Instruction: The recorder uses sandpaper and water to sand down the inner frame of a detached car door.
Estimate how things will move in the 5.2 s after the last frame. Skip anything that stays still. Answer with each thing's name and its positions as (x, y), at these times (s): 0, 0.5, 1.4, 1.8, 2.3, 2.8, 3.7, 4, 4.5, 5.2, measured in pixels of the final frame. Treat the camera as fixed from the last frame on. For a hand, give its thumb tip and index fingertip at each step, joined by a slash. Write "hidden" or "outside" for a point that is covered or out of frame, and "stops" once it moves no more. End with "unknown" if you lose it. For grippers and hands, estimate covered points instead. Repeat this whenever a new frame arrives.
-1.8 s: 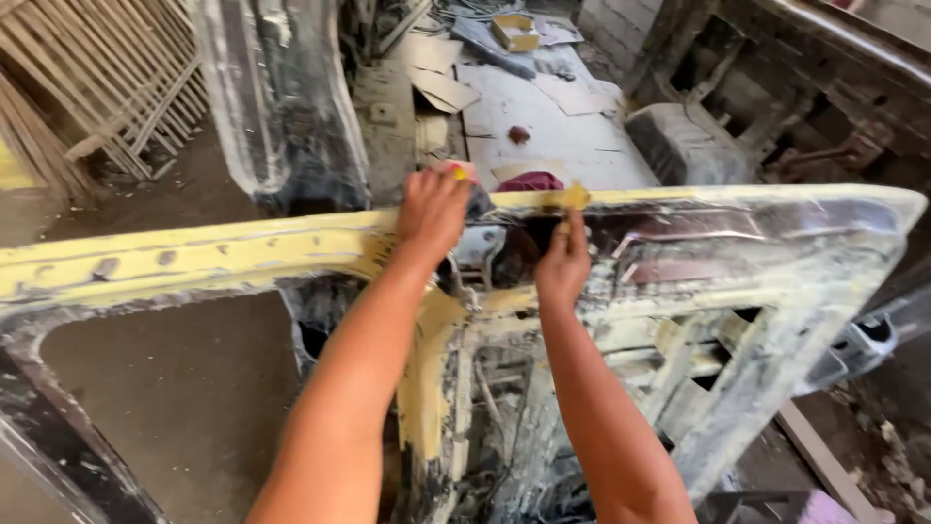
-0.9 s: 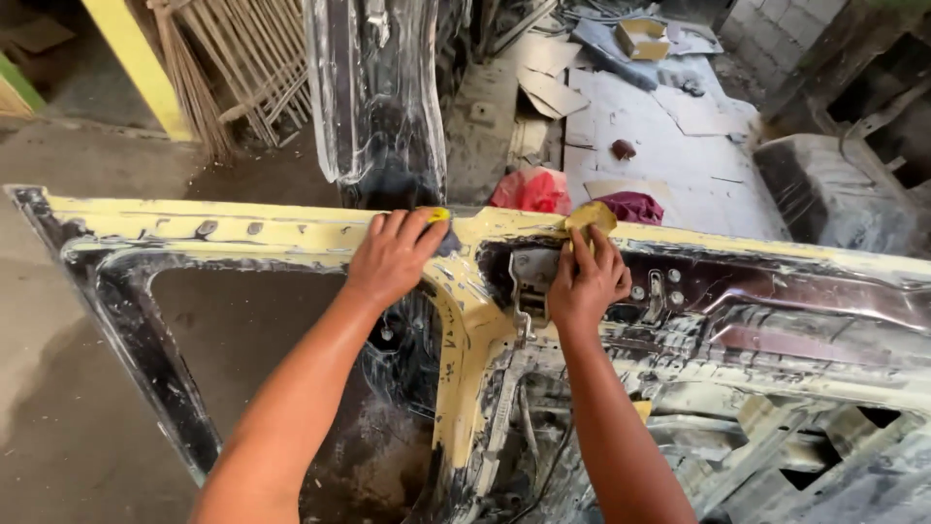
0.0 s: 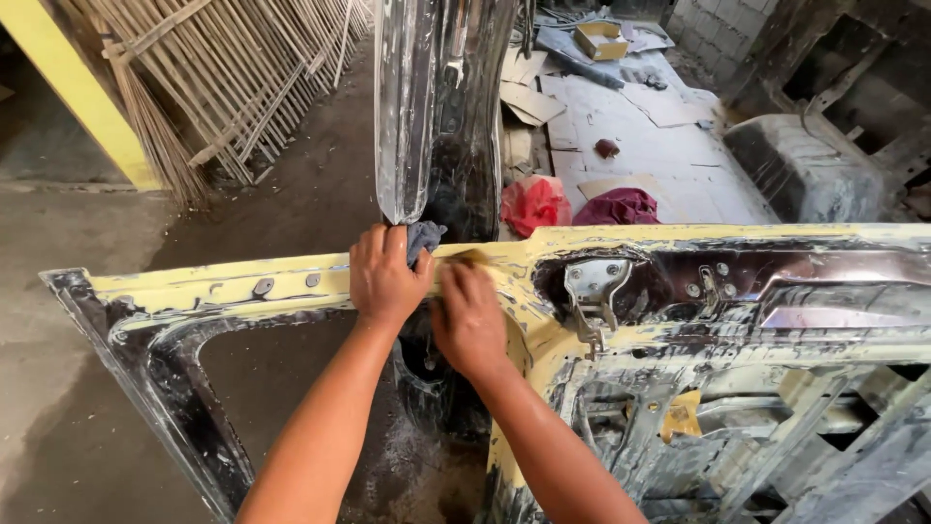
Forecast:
yellow sandpaper piece: (468, 263) (526, 275) (451, 258) (452, 233) (530, 243) (555, 232) (548, 233) (545, 234) (539, 235) (531, 239)
blue-gray rag with yellow bit: (423, 239) (414, 235) (417, 239) (413, 240) (417, 241) (481, 251) (475, 248) stops
left hand: (422, 250)/(401, 232) (416, 249)/(397, 230) (416, 256)/(399, 228) (415, 255)/(399, 228) (414, 257)/(398, 230) (477, 266)/(464, 240) (477, 263)/(462, 239) stops
right hand: (440, 300)/(456, 261) (487, 324)/(507, 281) (429, 311)/(443, 266) (418, 312)/(445, 253) (472, 292)/(518, 249) (491, 276)/(531, 240) (496, 276)/(530, 238) (497, 273)/(528, 237) (489, 288)/(526, 244) (484, 293)/(522, 248)

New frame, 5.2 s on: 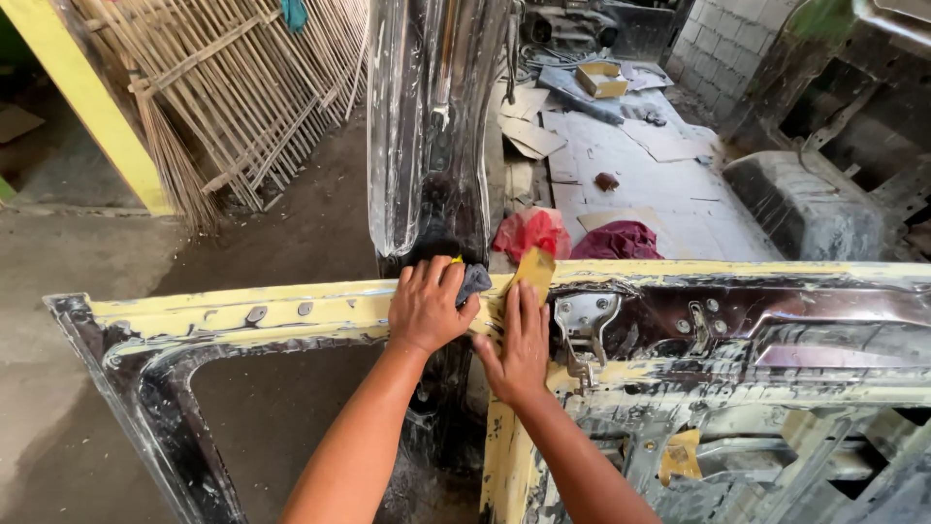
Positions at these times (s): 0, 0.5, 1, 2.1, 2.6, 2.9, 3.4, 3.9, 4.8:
yellow sandpaper piece: (532, 274) (545, 261) (530, 274) (538, 275) (549, 269) (535, 274) (509, 266) (535, 278) (532, 278)
left hand: (476, 294)/(460, 269) (476, 293)/(459, 269) (474, 288)/(458, 264) (466, 278)/(447, 263) stops
right hand: (484, 327)/(524, 282) (481, 321)/(521, 274) (474, 337)/(518, 284) (474, 330)/(517, 280) (477, 320)/(523, 273) (469, 337)/(514, 286) (464, 333)/(491, 283) (478, 330)/(502, 284) (465, 332)/(502, 278)

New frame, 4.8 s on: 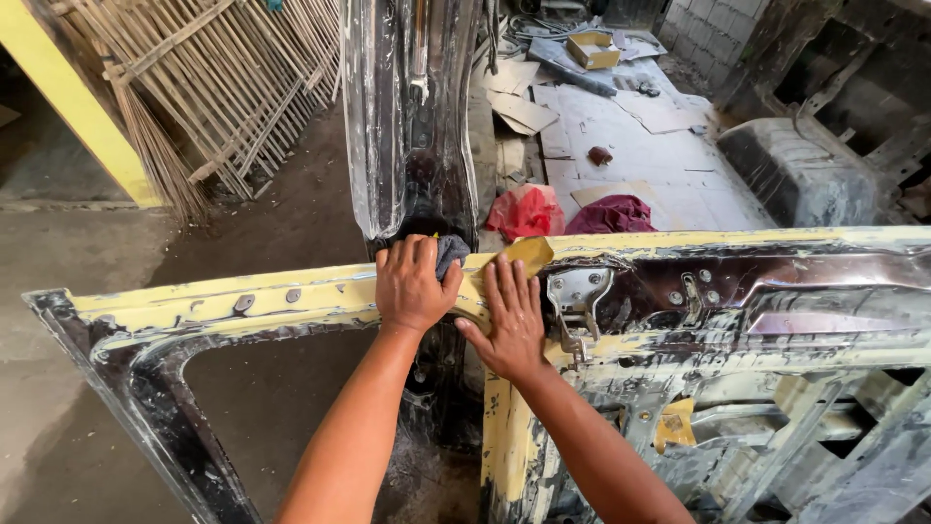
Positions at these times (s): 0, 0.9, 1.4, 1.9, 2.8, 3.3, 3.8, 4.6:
yellow sandpaper piece: (525, 258) (502, 252) (504, 250) (504, 252) (519, 260) (527, 249) (531, 246) (523, 248)
right hand: (460, 316)/(495, 259) (452, 314)/(479, 260) (463, 314)/(476, 268) (463, 311)/(477, 268) (469, 305)/(515, 261) (475, 311)/(516, 259) (487, 291)/(521, 254) (473, 307)/(513, 259)

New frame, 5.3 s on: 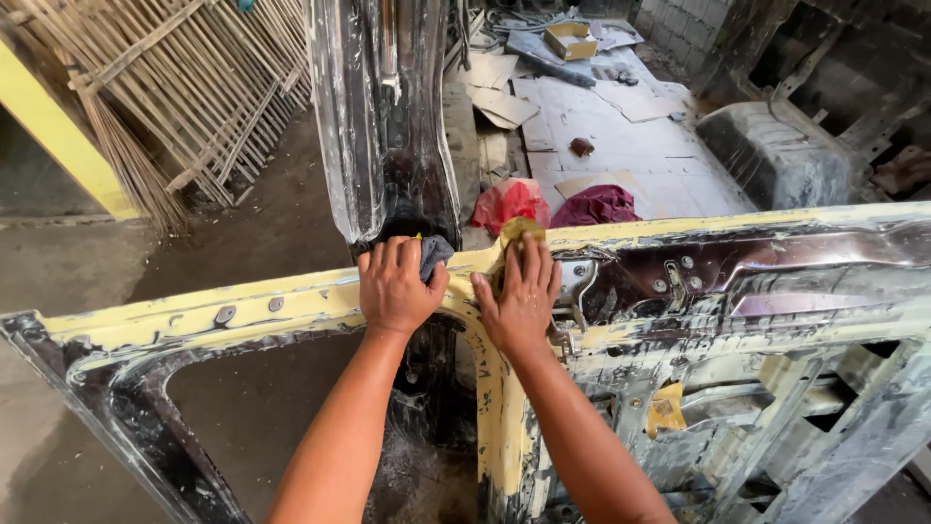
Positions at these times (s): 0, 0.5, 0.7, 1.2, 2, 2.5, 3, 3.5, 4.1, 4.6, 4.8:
yellow sandpaper piece: (519, 237) (481, 262) (506, 256) (508, 290) (477, 277) (466, 270) (393, 254) (349, 256) (307, 279) (328, 289) (331, 281)
blue-gray rag with yellow bit: (433, 253) (436, 254) (436, 254) (433, 252) (338, 265) (368, 258) (250, 269) (242, 271) stops
left hand: (440, 260)/(419, 244) (442, 260)/(420, 246) (441, 260)/(420, 246) (439, 258)/(418, 243) (341, 283)/(344, 262) (361, 277)/(363, 248) (258, 275)/(235, 280) (250, 279)/(226, 283) (243, 278)/(221, 281) stops
right hand: (475, 279)/(514, 242) (441, 324)/(485, 266) (452, 319)/(489, 263) (466, 334)/(495, 294) (436, 337)/(449, 285) (431, 328)/(447, 282) (367, 340)/(380, 276) (320, 339)/(341, 271) (300, 341)/(310, 295) (299, 338)/(322, 291) (315, 339)/(326, 298)

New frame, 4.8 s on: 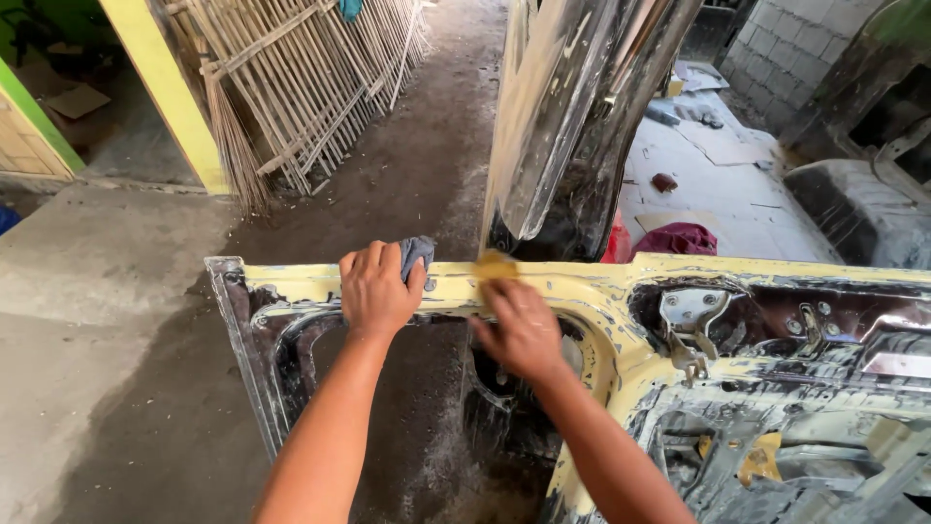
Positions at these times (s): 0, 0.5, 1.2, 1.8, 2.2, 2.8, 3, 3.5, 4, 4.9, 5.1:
yellow sandpaper piece: (495, 271) (448, 267) (489, 269) (499, 267) (450, 271) (448, 269) (472, 270) (484, 270) (494, 284) (595, 287) (598, 270)
blue-gray rag with yellow bit: (416, 255) (417, 256) (418, 254) (416, 253) (413, 254) (415, 254) (416, 255) (415, 254) (412, 252) (563, 265) (423, 259)
left hand: (420, 261)/(400, 257) (418, 261)/(399, 256) (419, 262)/(399, 256) (418, 262)/(399, 254) (415, 261)/(396, 253) (417, 263)/(396, 253) (419, 263)/(400, 250) (417, 262)/(399, 249) (414, 265)/(395, 248) (550, 281)/(564, 254) (418, 284)/(429, 258)
right hand: (473, 322)/(488, 285) (421, 321)/(438, 277) (469, 319)/(483, 281) (480, 321)/(490, 285) (441, 322)/(457, 285) (433, 314)/(449, 278) (454, 317)/(461, 281) (461, 315)/(479, 278) (478, 307)/(492, 279) (584, 298)/(586, 284) (578, 299)/(579, 281)

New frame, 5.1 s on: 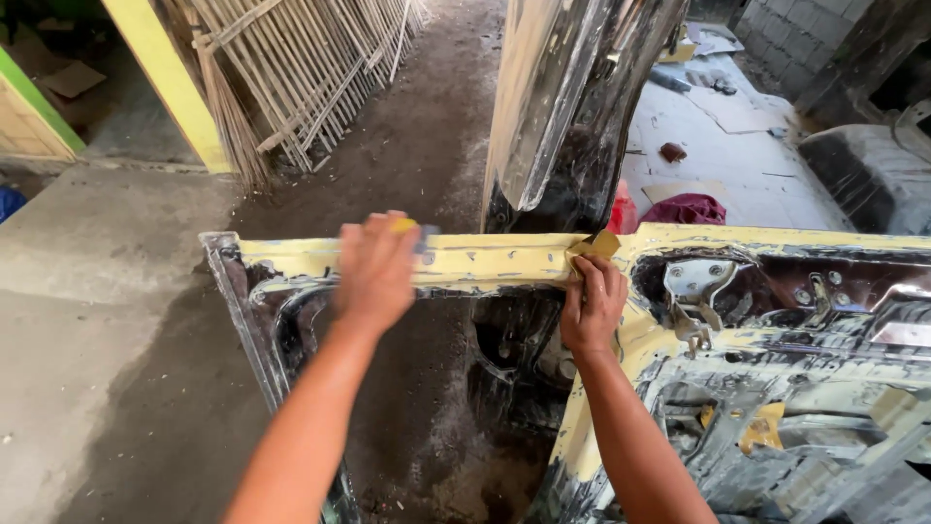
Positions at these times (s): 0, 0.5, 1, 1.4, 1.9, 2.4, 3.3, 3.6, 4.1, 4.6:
yellow sandpaper piece: (596, 249) (586, 244) (574, 247) (419, 225) (365, 242) (551, 251) (491, 248) (335, 247) (396, 263) (399, 266)
blue-gray rag with yellow bit: (416, 237) (550, 242) (368, 235) (337, 239) (328, 238) (431, 239) (510, 240) (457, 254) (484, 245) (556, 250)
left hand: (410, 263)/(421, 236) (546, 260)/(545, 224) (382, 252)/(378, 231) (339, 242)/(324, 240) (334, 243)/(317, 237) (432, 259)/(421, 224) (493, 280)/(492, 237) (336, 268)/(346, 253) (421, 285)/(401, 255) (444, 299)/(408, 253)
right hand: (575, 278)/(576, 260) (576, 273)/(576, 261) (557, 270)/(560, 259) (408, 302)/(417, 250) (361, 315)/(366, 264) (532, 298)/(534, 265) (511, 277)/(503, 261) (442, 269)/(458, 221) (475, 261)/(481, 228) (549, 251)/(559, 227)

